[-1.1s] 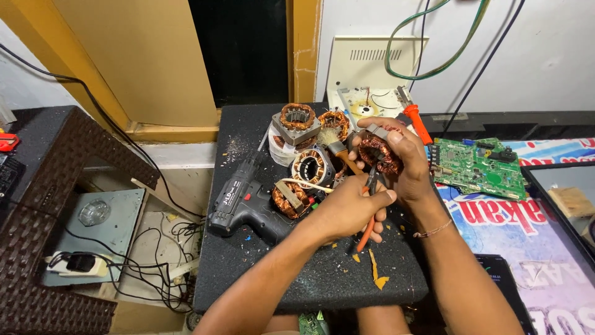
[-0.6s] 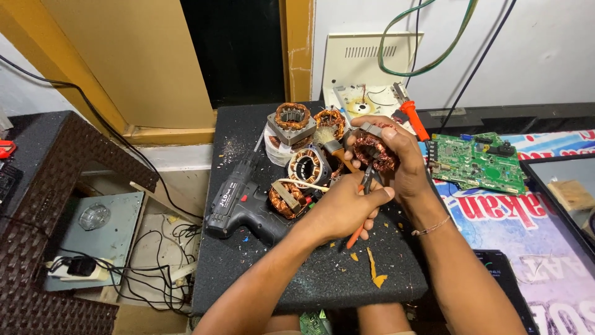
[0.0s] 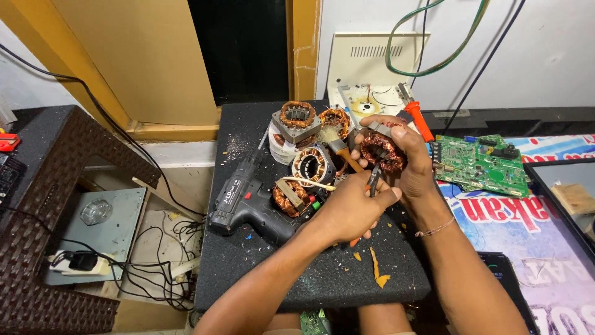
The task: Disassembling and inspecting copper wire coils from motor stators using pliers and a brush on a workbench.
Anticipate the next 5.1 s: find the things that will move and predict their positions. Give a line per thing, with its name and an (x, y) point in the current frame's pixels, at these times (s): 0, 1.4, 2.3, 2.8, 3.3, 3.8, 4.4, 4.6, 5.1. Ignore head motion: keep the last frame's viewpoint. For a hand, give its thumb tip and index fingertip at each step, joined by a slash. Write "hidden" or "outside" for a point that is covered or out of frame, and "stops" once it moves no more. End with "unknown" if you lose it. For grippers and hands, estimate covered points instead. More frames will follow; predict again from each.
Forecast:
motor stator with dark copper windings: (382, 149) (370, 158) (384, 148) (376, 152) (384, 148) (389, 150) stops
orange-handled cutting pliers: (369, 199) (372, 212) (371, 206) (375, 208) (376, 206) (377, 206) (377, 200) stops
left hand: (395, 190)/(389, 200) (387, 196)/(375, 198) (391, 190)/(390, 199) (382, 189)/(389, 201) (397, 195)/(400, 200) (401, 198)/(401, 204) (407, 203)/(392, 211) (405, 203)/(390, 210) (404, 210)/(391, 216)
right hand: (393, 132)/(362, 123) (368, 138)/(351, 133) (397, 126)/(369, 120) (387, 130)/(360, 127) (398, 130)/(370, 120) (404, 134)/(378, 118) (403, 139)/(376, 120) stops

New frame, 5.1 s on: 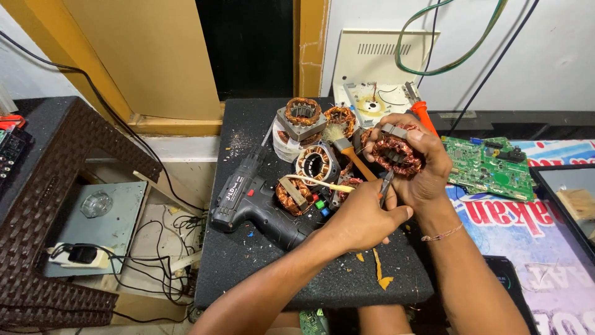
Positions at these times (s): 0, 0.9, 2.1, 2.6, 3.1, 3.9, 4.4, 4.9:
motor stator with dark copper windings: (398, 152) (400, 150) (400, 148) (398, 148) (401, 144) (399, 148) (397, 151) (383, 156)
orange-handled cutting pliers: (382, 200) (382, 199) (381, 196) (382, 198) (381, 195) (380, 209) (386, 211) (381, 212)
left hand: (409, 211)/(396, 217) (403, 209)/(391, 210) (388, 211)/(384, 213) (389, 211)/(383, 213) (398, 210)/(393, 210) (392, 193)/(394, 198) (387, 196)/(387, 201) (399, 190)/(396, 201)
right hand: (410, 137)/(382, 120) (413, 135)/(385, 119) (421, 121)/(386, 114) (408, 114)/(370, 125) (419, 113)/(382, 116) (417, 130)/(385, 118) (413, 132)/(384, 119) (392, 144)/(367, 127)

